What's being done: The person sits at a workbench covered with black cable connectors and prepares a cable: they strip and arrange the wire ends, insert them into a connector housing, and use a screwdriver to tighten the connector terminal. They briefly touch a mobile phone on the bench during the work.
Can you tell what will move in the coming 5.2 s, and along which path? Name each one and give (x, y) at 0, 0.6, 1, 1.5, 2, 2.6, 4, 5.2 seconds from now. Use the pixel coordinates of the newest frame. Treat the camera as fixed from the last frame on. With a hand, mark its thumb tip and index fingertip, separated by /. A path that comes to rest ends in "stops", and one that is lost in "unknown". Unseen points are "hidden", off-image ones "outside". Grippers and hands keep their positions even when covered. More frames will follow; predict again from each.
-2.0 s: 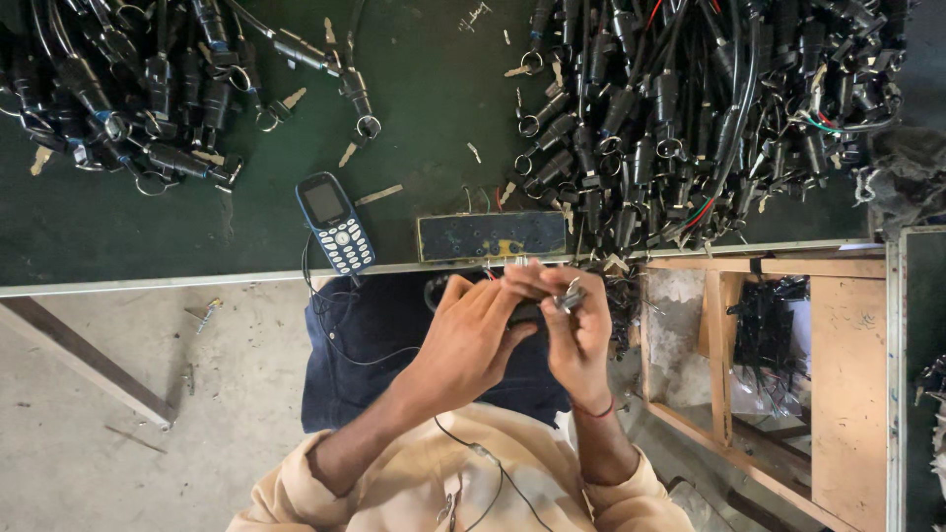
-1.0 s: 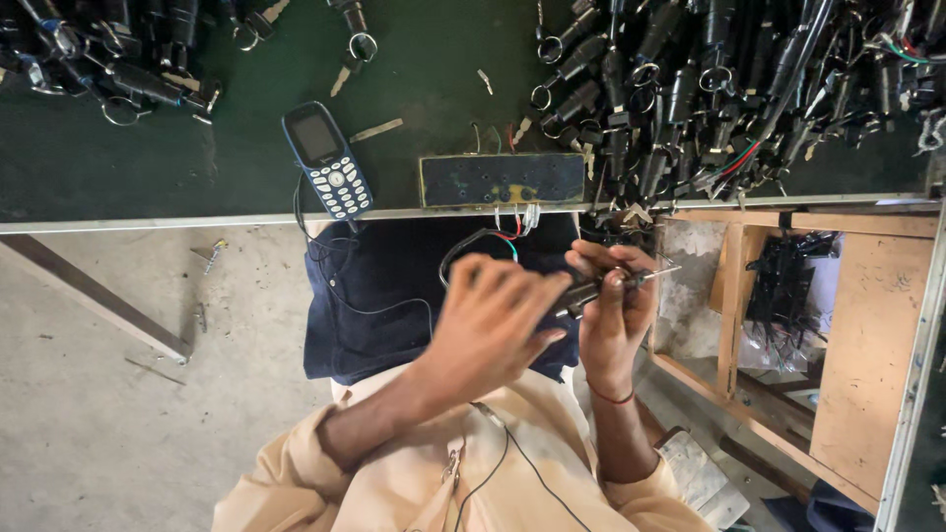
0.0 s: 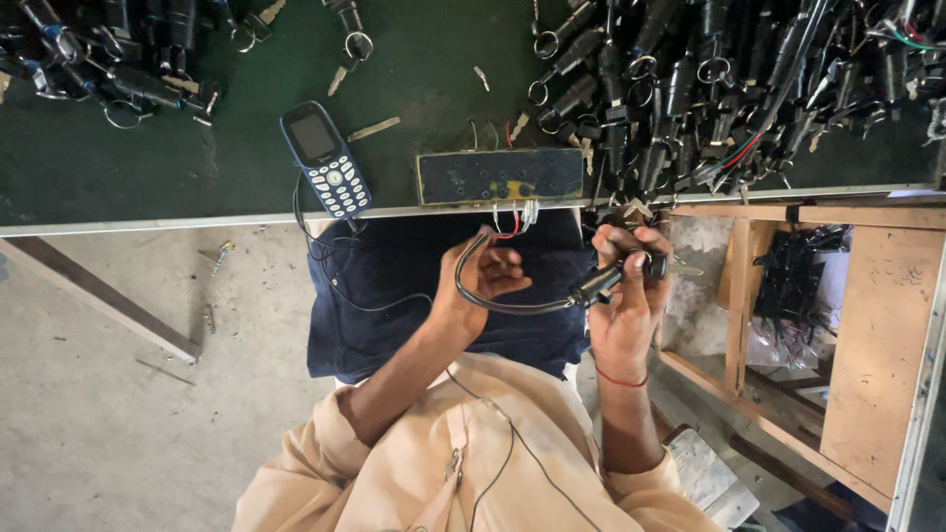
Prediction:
left hand: (485, 222)/(504, 241) (473, 211)/(507, 226) (481, 220)/(492, 234) (474, 215)/(485, 232) (474, 201)/(487, 214) (478, 212)/(490, 215) (492, 231)/(500, 236) (579, 325)/(567, 266)
right hand: (640, 257)/(642, 234) (641, 254)/(644, 232) (645, 253)/(642, 228) (642, 258)/(641, 234) (630, 251)/(631, 229) (631, 258)/(634, 236) (624, 259)/(624, 243) (626, 245)/(627, 228)

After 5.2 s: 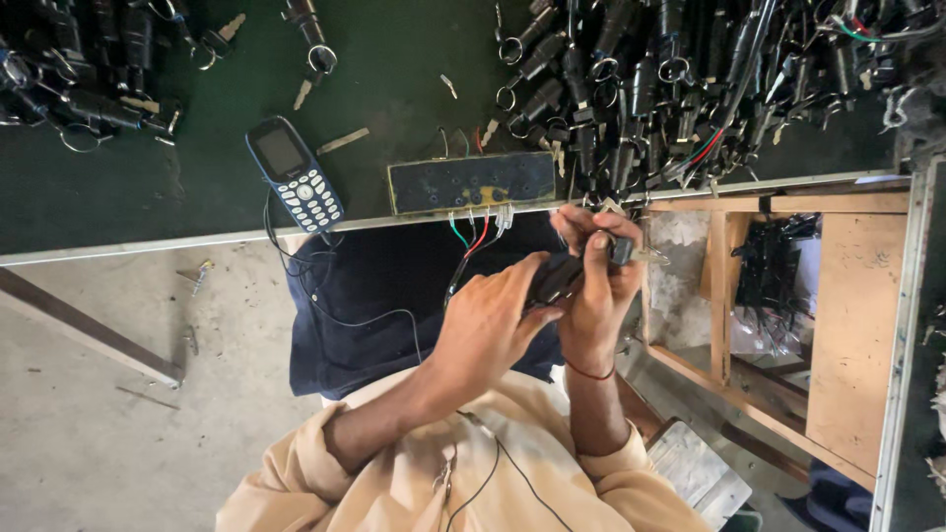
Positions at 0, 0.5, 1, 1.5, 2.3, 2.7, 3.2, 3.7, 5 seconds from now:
black ignition switch with cable and keys: (557, 278) (564, 279) (548, 277) (555, 271) (530, 262) (517, 245) (503, 232) (491, 258) (511, 306)
left hand: (561, 316)/(545, 258) (536, 298)/(532, 295) (523, 290)/(521, 275) (550, 304)/(547, 267) (545, 287)/(535, 243) (527, 274)/(518, 213) (481, 250)/(513, 186) (468, 247)/(479, 227) (507, 267)/(505, 264)
right hand: (601, 234)/(601, 217) (614, 240)/(613, 226) (597, 251)/(596, 245) (595, 249)/(611, 225) (576, 241)/(577, 210) (595, 226)/(622, 176) (511, 270)/(510, 227) (513, 274)/(506, 252) (536, 306)/(548, 264)

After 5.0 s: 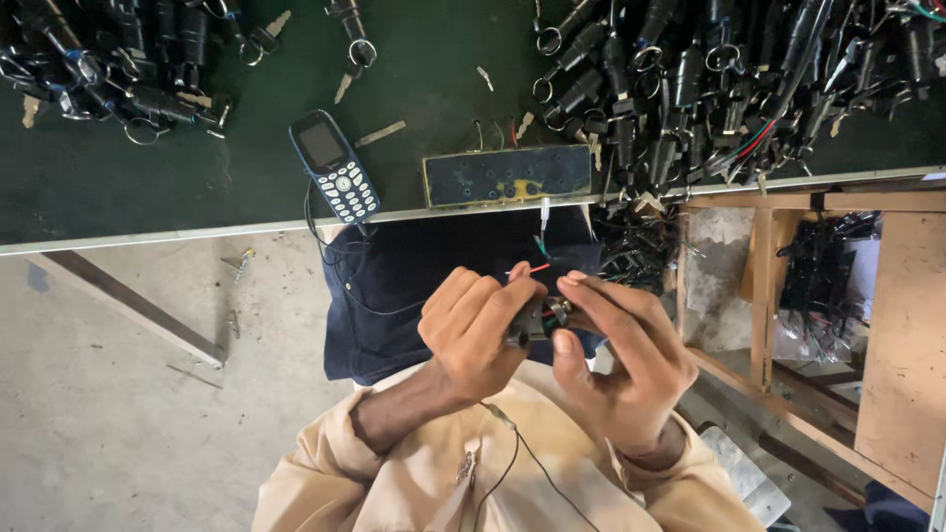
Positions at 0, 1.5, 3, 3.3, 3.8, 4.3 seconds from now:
black ignition switch with cable and keys: (538, 319) (551, 357) (543, 338) (544, 330) (545, 333) (615, 350)
left hand: (535, 279)/(533, 278) (555, 297)/(552, 306) (554, 316)/(552, 297) (564, 320)/(559, 301) (562, 326)/(558, 302) (618, 399)/(615, 312)
right hand: (563, 320)/(576, 279) (583, 361)/(597, 310) (585, 317)/(589, 295) (585, 319)/(592, 292) (585, 319)/(593, 294) (662, 315)/(648, 303)

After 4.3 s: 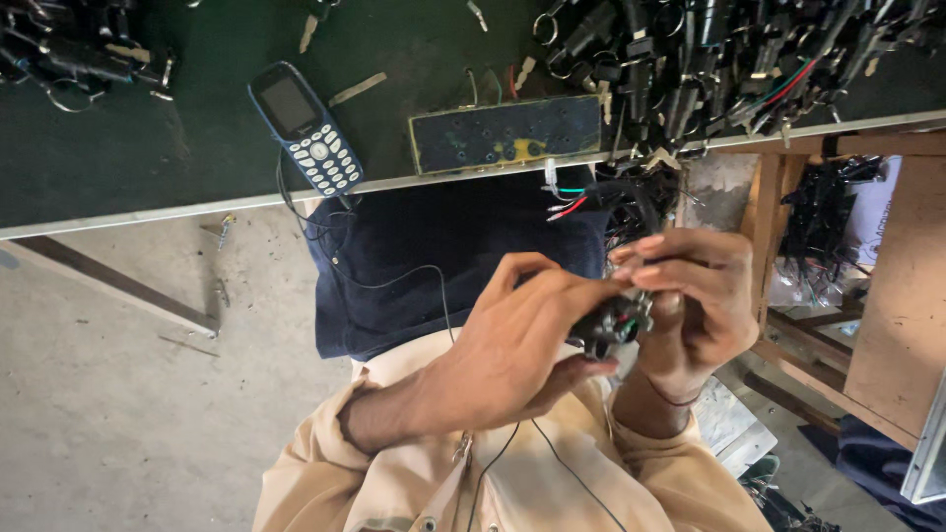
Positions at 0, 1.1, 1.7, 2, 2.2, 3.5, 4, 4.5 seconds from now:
black ignition switch with cable and keys: (612, 322) (619, 367) (618, 366) (617, 363) (615, 361) (595, 329) (597, 330) (532, 300)
left hand: (614, 373)/(613, 283) (618, 411)/(609, 348) (619, 407)/(606, 343) (621, 402)/(606, 341) (617, 397)/(602, 342) (584, 382)/(584, 299) (589, 370)/(592, 297) (564, 319)/(549, 272)
right hand: (665, 284)/(648, 269) (641, 330)/(614, 325) (635, 330)/(609, 322) (624, 326)/(610, 319) (625, 324)/(610, 316) (631, 309)/(630, 279) (635, 313)/(635, 281) (705, 252)/(700, 235)

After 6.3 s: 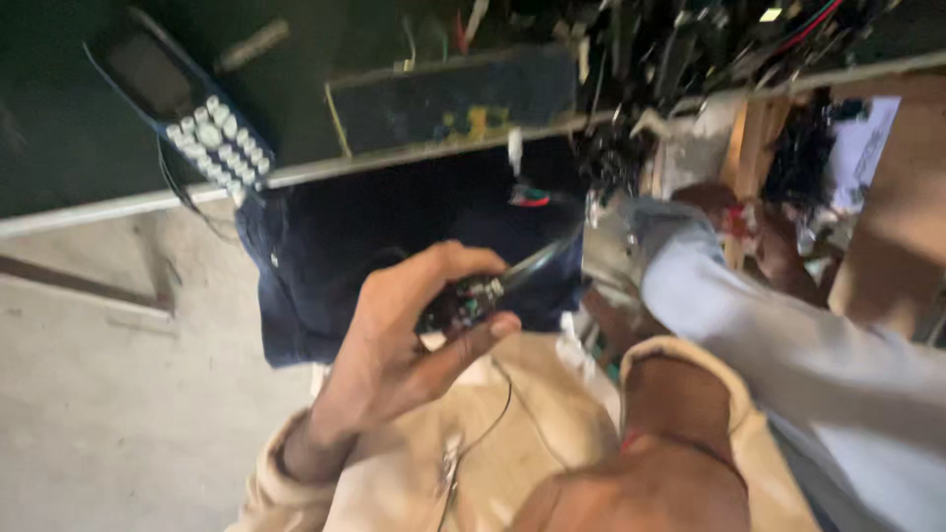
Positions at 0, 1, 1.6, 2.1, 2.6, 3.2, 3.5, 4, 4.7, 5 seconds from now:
black ignition switch with cable and keys: (466, 303) (477, 298) (472, 289) (464, 236) (417, 220) (410, 222) (421, 225) (421, 230) (422, 237) (461, 257)
long metal screwdriver: (596, 96) (596, 96) (591, 86) (788, 256) (625, 327) (590, 461) hidden (441, 376) (475, 295) (603, 329)
left hand: (515, 327)/(498, 271) (509, 316)/(502, 269) (503, 301)/(493, 263) (498, 264)/(485, 194) (461, 248)/(445, 173) (443, 251)/(431, 176) (445, 255)/(435, 182) (421, 292)/(450, 238) (446, 270)/(453, 209) (482, 285)/(482, 221)
right hand: outside (664, 137)/(661, 121) (571, 143)/(597, 113) (756, 255)/(730, 222) (728, 292)/(708, 267) (666, 330)/(696, 327) (542, 498)/(591, 448) (315, 351)/(274, 334) (530, 479)/(530, 443) (668, 443)/(665, 397)

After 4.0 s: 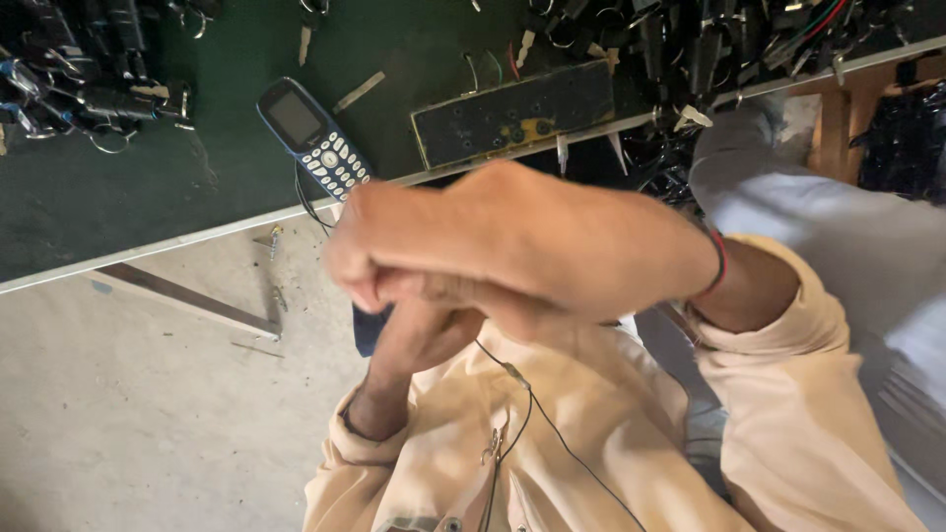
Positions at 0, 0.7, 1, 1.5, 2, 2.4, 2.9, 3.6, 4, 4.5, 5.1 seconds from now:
black ignition switch with cable and keys: (492, 241) (493, 248) (524, 260) (518, 257) (499, 253) (508, 244) (522, 238) (560, 253) (558, 255) (540, 247) (517, 248)
long metal screwdriver: (502, 276) (527, 254) (585, 243) (533, 246) (576, 284) hidden hidden (713, 281) hidden (662, 296) (614, 308)
left hand: (493, 297)/(515, 250) (513, 274)/(517, 224) (543, 284)/(540, 229) (534, 283)/(534, 228) (523, 280)/(515, 222) (537, 264)/(531, 206) (553, 257)/(548, 206) (587, 276)/(586, 218) (589, 281)/(583, 220) (571, 270)/(559, 214) (541, 258)/(517, 210)
right hand: (427, 305)/(404, 293) (580, 414)/(578, 385) (684, 377)/(691, 354) (582, 408)/(638, 356) (711, 441)/(733, 439) (814, 407)/(811, 389) outside outside (919, 384)/(890, 388) (858, 386)/(835, 386) (731, 370)/(762, 346)

